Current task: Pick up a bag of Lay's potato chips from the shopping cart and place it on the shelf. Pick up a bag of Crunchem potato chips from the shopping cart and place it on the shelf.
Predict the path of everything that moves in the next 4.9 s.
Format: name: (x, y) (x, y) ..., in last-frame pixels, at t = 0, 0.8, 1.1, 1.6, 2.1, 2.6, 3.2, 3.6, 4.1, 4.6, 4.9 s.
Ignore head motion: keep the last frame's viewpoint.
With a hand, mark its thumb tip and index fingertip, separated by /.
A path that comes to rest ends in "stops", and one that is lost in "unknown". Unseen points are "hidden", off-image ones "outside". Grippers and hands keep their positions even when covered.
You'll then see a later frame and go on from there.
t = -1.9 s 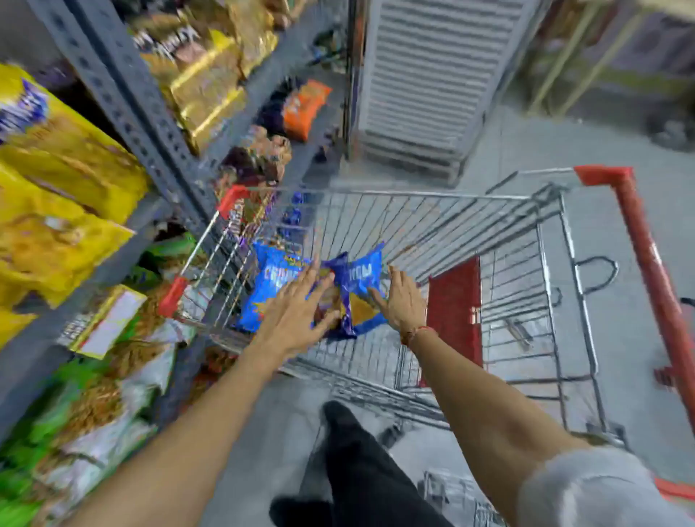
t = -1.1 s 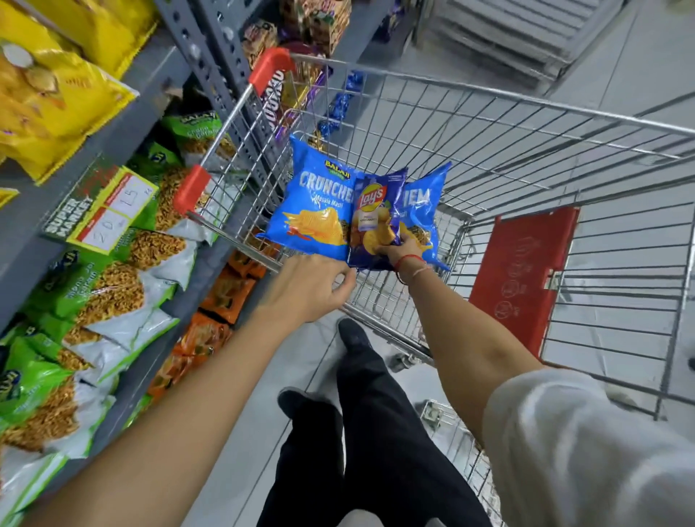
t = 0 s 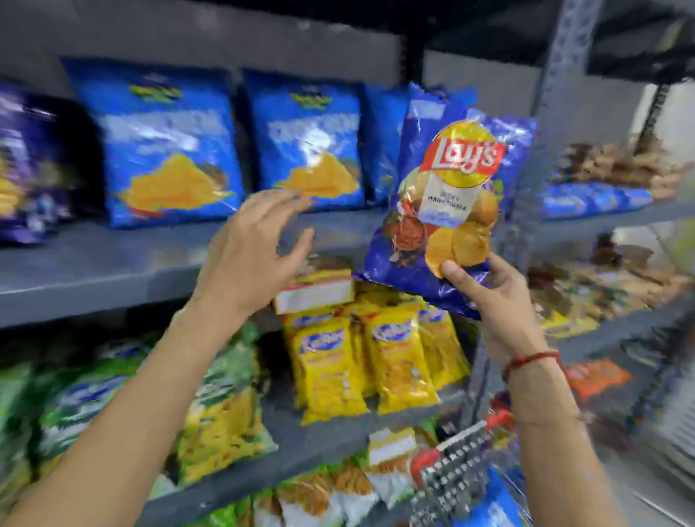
dark blue Lay's chips bag: (448, 201) outside outside stops
blue Balaji Crunchem chips bag: (494, 509) (494, 509) (494, 509) (494, 509) (494, 509) outside outside (522, 523) (604, 396) (607, 174) (465, 99)
left hand: (311, 231)/(306, 209) outside outside (89, 297)/(85, 277) (423, 407)/(422, 401) outside/(488, 493) outside outside/(492, 512) (600, 426)/(556, 389) (561, 213)/(534, 177) (428, 152)/(402, 135)
right hand: (447, 263)/(443, 250) (12, 208)/(43, 194) outside/(35, 218) (122, 225)/(137, 205) (475, 412)/(473, 405) outside outside outside (611, 445)/(640, 432) (601, 230)/(617, 203) (478, 144)/(493, 115)

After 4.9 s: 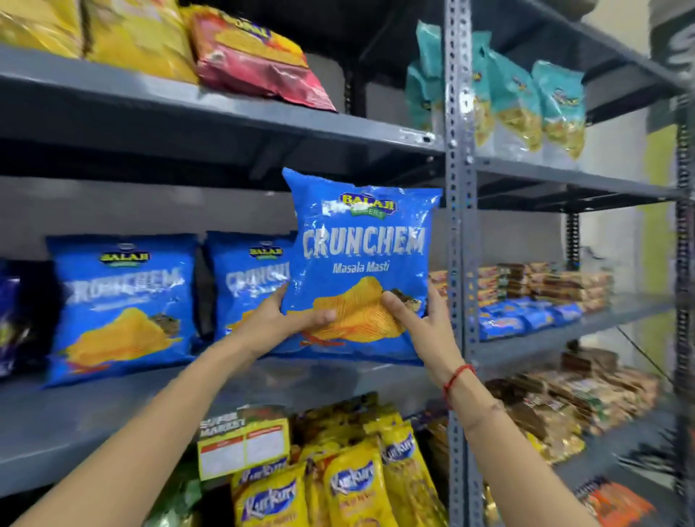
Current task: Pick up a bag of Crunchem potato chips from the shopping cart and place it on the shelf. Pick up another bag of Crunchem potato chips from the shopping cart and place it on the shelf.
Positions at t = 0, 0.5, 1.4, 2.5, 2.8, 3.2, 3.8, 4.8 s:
blue Balaji Crunchem chips bag: (358, 269) (272, 300) (275, 305) stops
blue Balaji Crunchem chips bag: hidden hidden hidden outside outside outside outside (111, 296)
left hand: (336, 310)/(322, 290) (263, 332)/(245, 327) (360, 382)/(350, 364) outside outside outside outside (75, 349)/(54, 304)
right hand: (383, 297)/(394, 273) (293, 304)/(320, 291) (415, 381)/(427, 370) outside outside outside outside (144, 315)/(172, 296)

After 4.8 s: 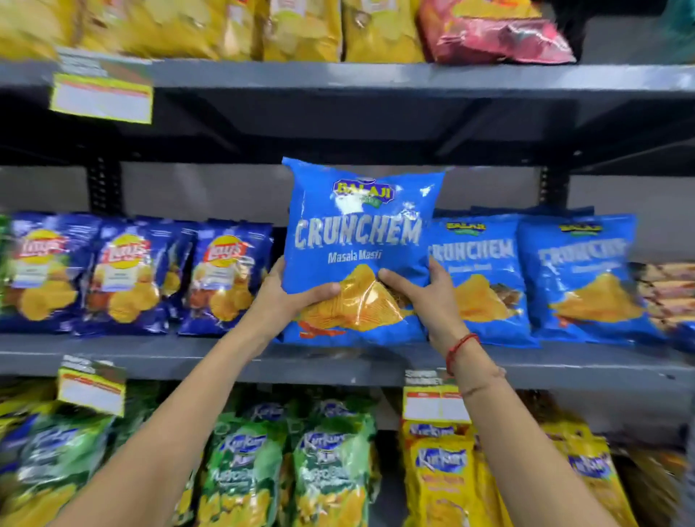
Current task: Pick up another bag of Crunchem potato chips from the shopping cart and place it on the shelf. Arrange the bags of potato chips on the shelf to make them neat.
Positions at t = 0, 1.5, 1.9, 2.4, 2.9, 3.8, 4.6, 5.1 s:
dark blue Lay's chips bag: (225, 279) (221, 278) (210, 273) stops
blue Balaji Crunchem chips bag: (478, 279) (478, 279) (478, 279) (478, 279) (478, 279) (478, 279) (478, 279) (463, 279)
blue Balaji Crunchem chips bag: (356, 255) (344, 286) (344, 286) (344, 286) (344, 286) (335, 263) (342, 271) (342, 271)
left hand: (344, 292)/(322, 257) (206, 330)/(187, 300) (196, 328)/(180, 308) (193, 328)/(181, 314) (259, 264)/(246, 249) (317, 251)/(316, 254) (319, 242)/(285, 226) (457, 265)/(406, 256)
right hand: (376, 273)/(390, 260) (226, 315)/(263, 287) (223, 313)/(244, 286) (220, 299)/(237, 296) (297, 264)/(320, 247) (375, 223)/(370, 239) (407, 237)/(430, 224) (500, 260)/(512, 268)

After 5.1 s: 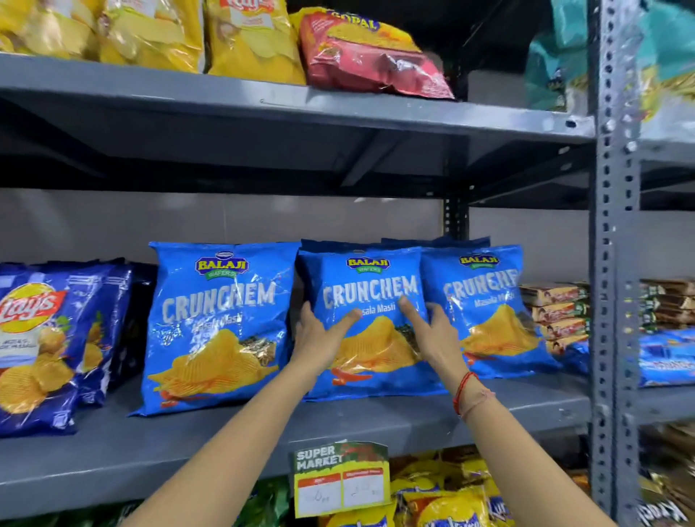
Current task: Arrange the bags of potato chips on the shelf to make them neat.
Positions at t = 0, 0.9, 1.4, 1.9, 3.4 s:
left hand: (359, 307)/(307, 298) (345, 298)/(331, 306) (359, 330)/(314, 287) (361, 311)/(313, 310) (352, 343)/(309, 302)
right hand: (403, 299)/(418, 305) (400, 295)/(400, 303) (506, 267)/(497, 264) (530, 207)/(522, 215) (408, 305)/(441, 288)

